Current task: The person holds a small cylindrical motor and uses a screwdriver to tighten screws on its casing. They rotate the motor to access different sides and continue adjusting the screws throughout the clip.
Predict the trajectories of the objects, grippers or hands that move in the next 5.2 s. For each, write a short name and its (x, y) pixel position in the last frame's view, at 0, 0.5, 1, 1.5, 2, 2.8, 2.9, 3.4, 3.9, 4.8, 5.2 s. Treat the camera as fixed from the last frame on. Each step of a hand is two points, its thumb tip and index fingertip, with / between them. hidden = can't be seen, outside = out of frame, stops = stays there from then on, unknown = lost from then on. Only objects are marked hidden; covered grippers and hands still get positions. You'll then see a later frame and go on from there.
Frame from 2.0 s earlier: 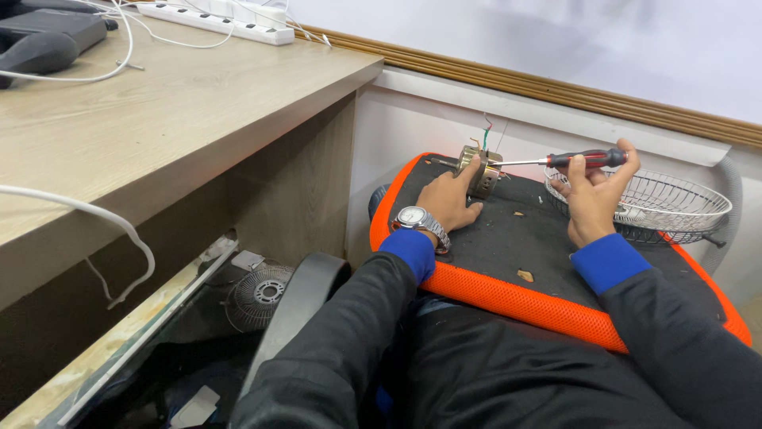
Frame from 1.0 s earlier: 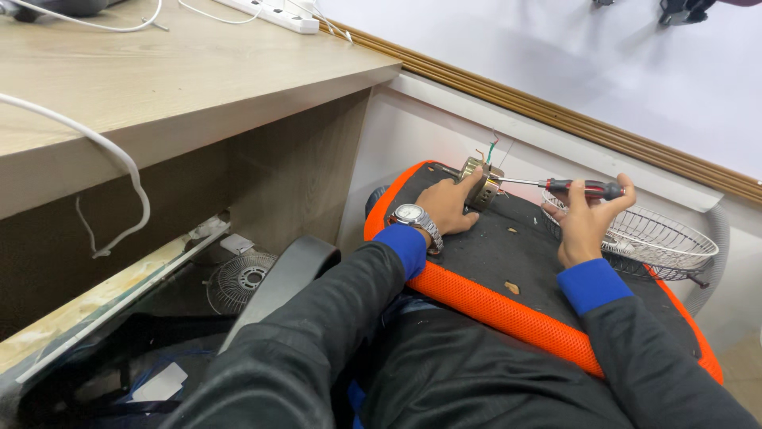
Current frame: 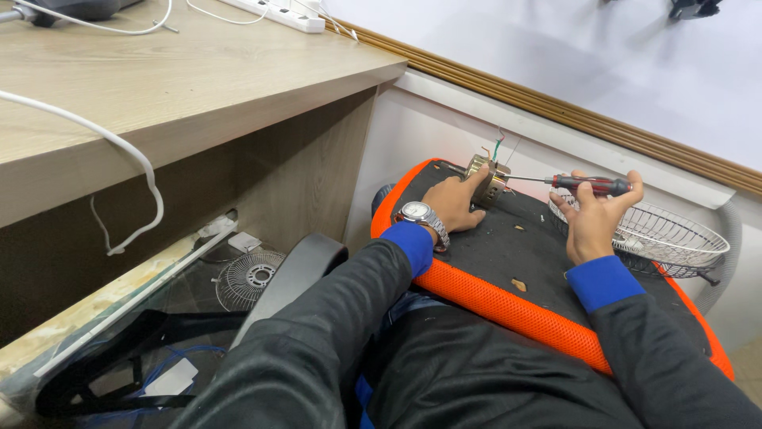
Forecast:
right hand: (586, 184)/(629, 171) (580, 186)/(625, 170) (585, 178)/(621, 163) (585, 184)/(626, 171) (580, 187)/(621, 174) (582, 187)/(624, 172) (582, 184)/(621, 174) (584, 184)/(624, 173) (585, 186)/(631, 173) (580, 191)/(621, 180) (574, 199)/(615, 182)

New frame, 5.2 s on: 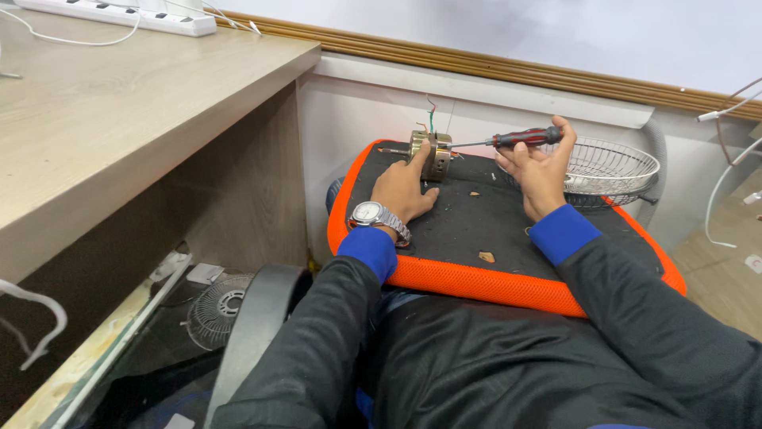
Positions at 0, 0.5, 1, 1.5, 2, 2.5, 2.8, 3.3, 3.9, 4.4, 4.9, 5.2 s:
left hand: (435, 195)/(424, 141) (440, 186)/(429, 139) (450, 187)/(423, 133) (464, 172)/(414, 143) (455, 167)/(415, 134) (458, 169)/(422, 136) (456, 169)/(423, 137) (457, 169)/(423, 137) (455, 165)/(416, 132) (452, 174)/(421, 137) stops

